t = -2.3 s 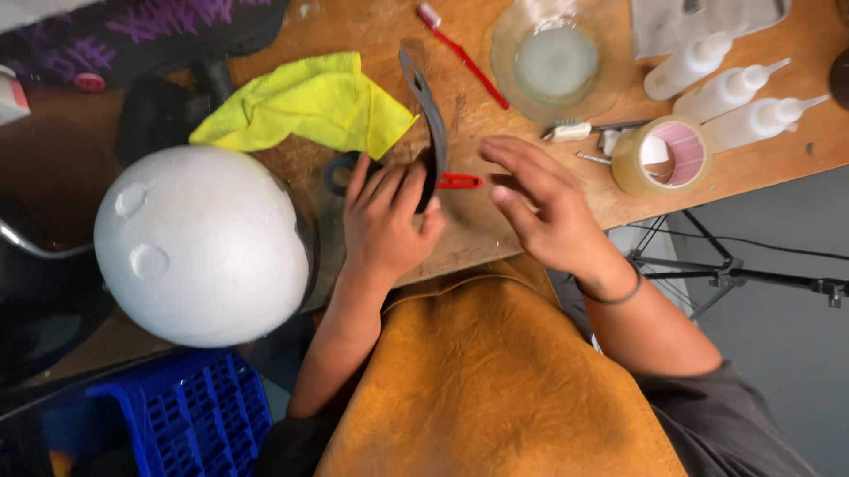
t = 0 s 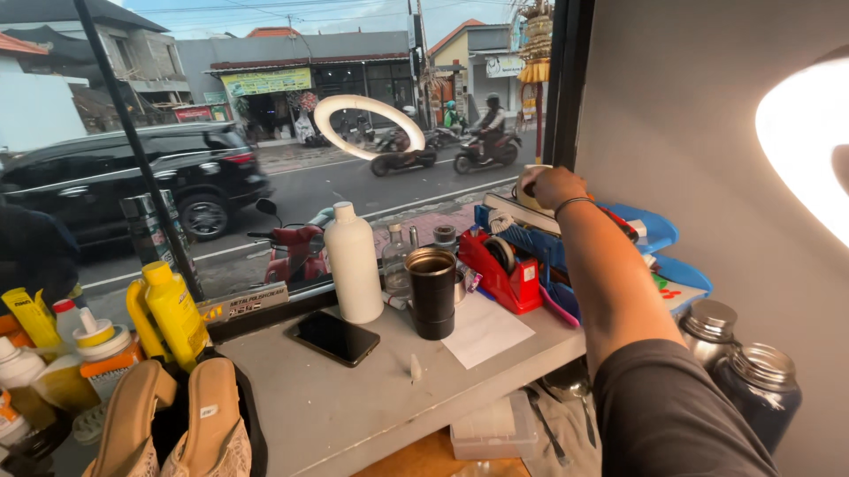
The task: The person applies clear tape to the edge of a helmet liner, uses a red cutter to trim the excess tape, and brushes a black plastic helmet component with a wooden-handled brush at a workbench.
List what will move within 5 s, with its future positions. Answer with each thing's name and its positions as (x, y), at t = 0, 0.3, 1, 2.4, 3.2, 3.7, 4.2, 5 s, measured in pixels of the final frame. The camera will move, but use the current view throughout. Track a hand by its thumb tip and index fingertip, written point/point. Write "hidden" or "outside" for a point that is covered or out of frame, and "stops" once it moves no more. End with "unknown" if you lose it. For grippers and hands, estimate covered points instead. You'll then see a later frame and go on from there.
right hand: (533, 190)/(531, 190) (483, 342)/(479, 340) outside outside outside outside outside outside

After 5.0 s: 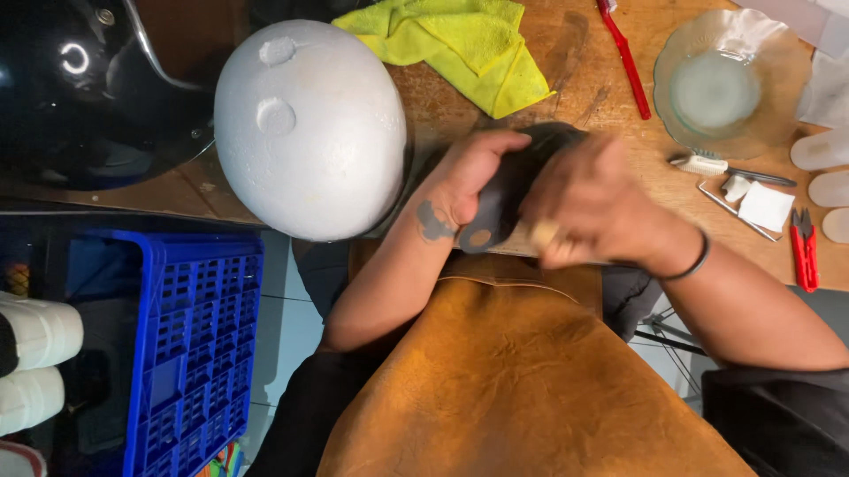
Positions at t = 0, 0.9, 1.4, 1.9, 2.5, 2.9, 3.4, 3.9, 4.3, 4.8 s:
curved black neck pad with end holes: (515, 175) (523, 157) (533, 191) (532, 192) (541, 192) (554, 188) (546, 181) (578, 219) (557, 224) (549, 239)
wooden brush with black bristles: (544, 228) (654, 152) (548, 241) (520, 301) (572, 237) (630, 193) (620, 180) (615, 241) (587, 266) (606, 284)
left hand: (532, 143)/(548, 145) (516, 154)/(551, 135) (520, 178)/(535, 195) (525, 175)/(575, 195) (530, 180)/(556, 186) (530, 206)/(559, 198) (527, 261)/(547, 200) (542, 270)/(565, 209) (546, 280)/(580, 195) (503, 304)/(557, 264)
right hand: (542, 231)/(544, 225) (630, 185)/(629, 158) (536, 250)/(544, 230) (520, 302)/(507, 278) (561, 253)/(564, 238) (593, 207)/(628, 179) (579, 234)/(598, 197) (601, 271)/(640, 236) (577, 269)/(597, 234) (605, 283)/(624, 245)

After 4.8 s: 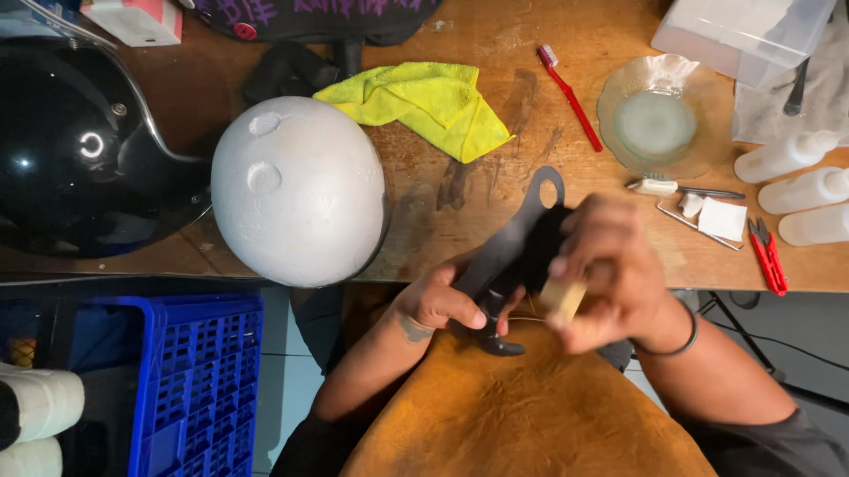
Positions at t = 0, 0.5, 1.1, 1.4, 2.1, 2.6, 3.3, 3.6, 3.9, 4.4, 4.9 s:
curved black neck pad with end holes: (511, 258) (500, 260) (489, 225) (454, 181) (474, 190) (477, 191) (473, 187) (471, 183) (471, 190) (465, 196) (462, 201)
wooden brush with black bristles: (560, 291) (560, 284) (591, 277) (516, 287) (480, 234) (480, 244) (495, 194) (492, 198) (505, 177) (512, 175) (491, 185)
left hand: (476, 323)/(522, 281) (463, 325)/(505, 292) (469, 212)/(501, 206) (434, 191)/(483, 167) (456, 198)/(467, 193) (476, 197)/(478, 194) (473, 191)/(478, 189) (470, 189)/(477, 193) (464, 196)/(443, 211) (455, 215)/(440, 237) (452, 220)/(445, 239)
right hand: (559, 291)/(569, 255) (558, 291)/(572, 245) (594, 310)/(557, 268) (498, 307)/(486, 288) (475, 242)/(464, 222) (491, 239)/(471, 238) (483, 233)/(467, 227) (488, 220)/(469, 208) (489, 197)/(486, 184) (498, 182)/(499, 173) (482, 191)/(483, 174)

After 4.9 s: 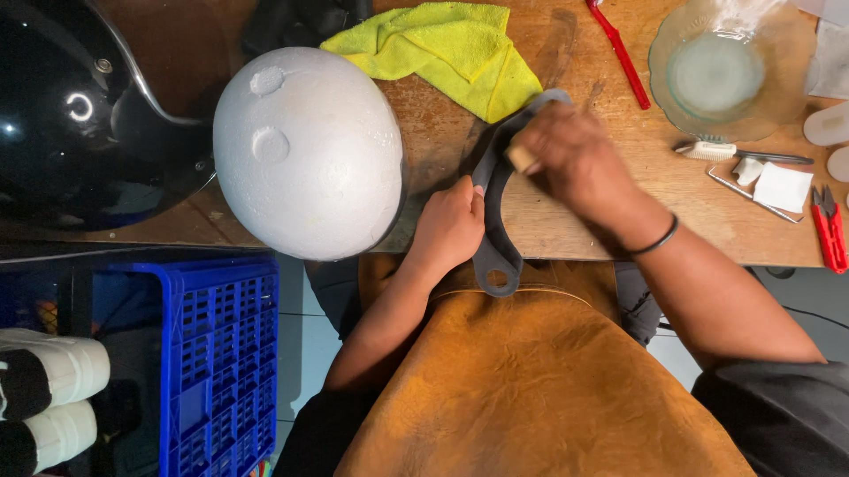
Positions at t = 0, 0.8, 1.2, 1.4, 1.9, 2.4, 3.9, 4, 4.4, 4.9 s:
curved black neck pad with end holes: (492, 172) (444, 160) (425, 188) (414, 176) outside outside outside stops
wooden brush with black bristles: (525, 154) (593, 151) (604, 171) (610, 181) stops
white foam helmet liner: (308, 154) (308, 154) (308, 154) (308, 154) (308, 154) (311, 157) (273, 252) (257, 247) outside (8, 131)
glossy black helmet shell: (80, 117) (80, 117) (80, 117) (80, 117) (80, 117) (80, 117) (80, 117) (80, 117) (217, 86) (259, 104)
left hand: (477, 191)/(468, 211) (445, 209)/(424, 231) (413, 227)/(405, 230) (373, 231)/(363, 211) (234, 257)/(217, 239) (214, 226)/(218, 206) (134, 352)/(139, 257) (86, 369)/(74, 279) outside outside
right hand: (515, 161)/(516, 141) (578, 175)/(611, 143) (544, 187)/(545, 153) (453, 268)/(434, 199) (549, 79)/(559, 80) outside (150, 131)/(125, 98) (130, 127)/(113, 101) (228, 110)/(200, 82) (297, 13)/(271, 22)

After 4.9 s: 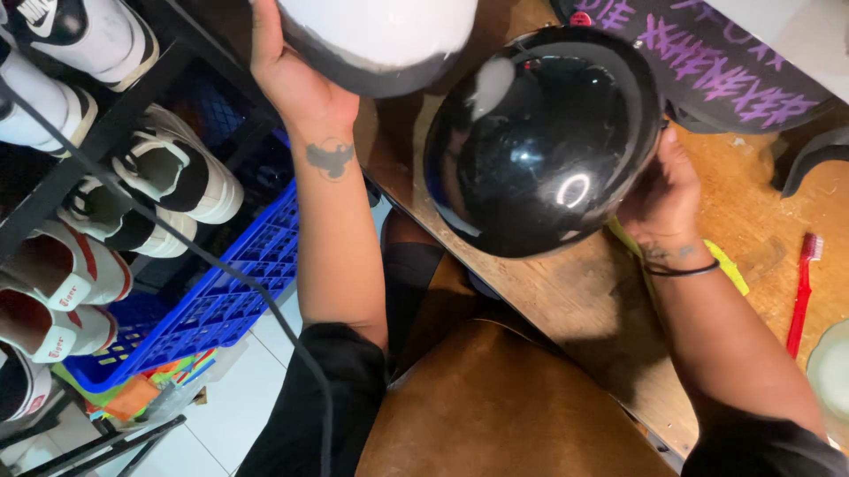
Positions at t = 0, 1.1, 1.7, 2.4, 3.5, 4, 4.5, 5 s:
yellow cloth: (723, 265) (723, 265) (723, 265) (825, 436) hidden hidden hidden hidden
glossy black helmet shell: (544, 140) (537, 142) (513, 140) stops
black L-shaped cheek pad: hidden (645, 179) (675, 192) (714, 221) (714, 221) (714, 221) (685, 206) (716, 285)
left hand: outside (631, 290)/(657, 279) (595, 273)/(622, 256) (740, 381)/(745, 364) (686, 291)/(721, 297) (676, 286)/(707, 296) (665, 249)/(711, 206) (697, 305)/(731, 286)
right hand: (666, 130)/(628, 112) (692, 159)/(682, 135) (692, 236)/(701, 202) (812, 412)/(787, 371) unknown

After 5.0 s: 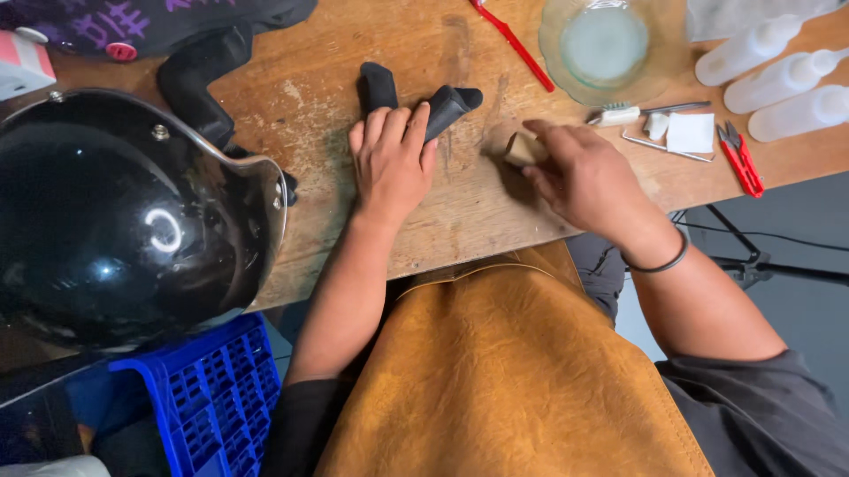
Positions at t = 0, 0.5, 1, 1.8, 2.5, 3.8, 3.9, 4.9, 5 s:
wooden brush with black bristles: (528, 150) (618, 57) (637, 51) (493, 148) (464, 238) (547, 158) (535, 162) (509, 206) (499, 247)
black L-shaped cheek pad: (405, 122) (444, 144) (432, 140) (441, 180) (439, 174) (444, 172) stops
left hand: (432, 140)/(425, 104) (440, 134)/(425, 103) (431, 177)/(454, 151) (427, 175)/(434, 142) (436, 174)/(440, 147) (454, 224)/(432, 192) (460, 230)/(433, 189) (468, 236)/(434, 189) (467, 235)/(432, 188)
right hand: (535, 165)/(534, 121) (622, 58)/(616, 50) (642, 46)/(623, 15) (477, 170)/(460, 149) (457, 234)/(430, 242) (539, 168)/(517, 144) (513, 199)/(503, 166) (468, 244)/(467, 214) (463, 244)/(463, 217)

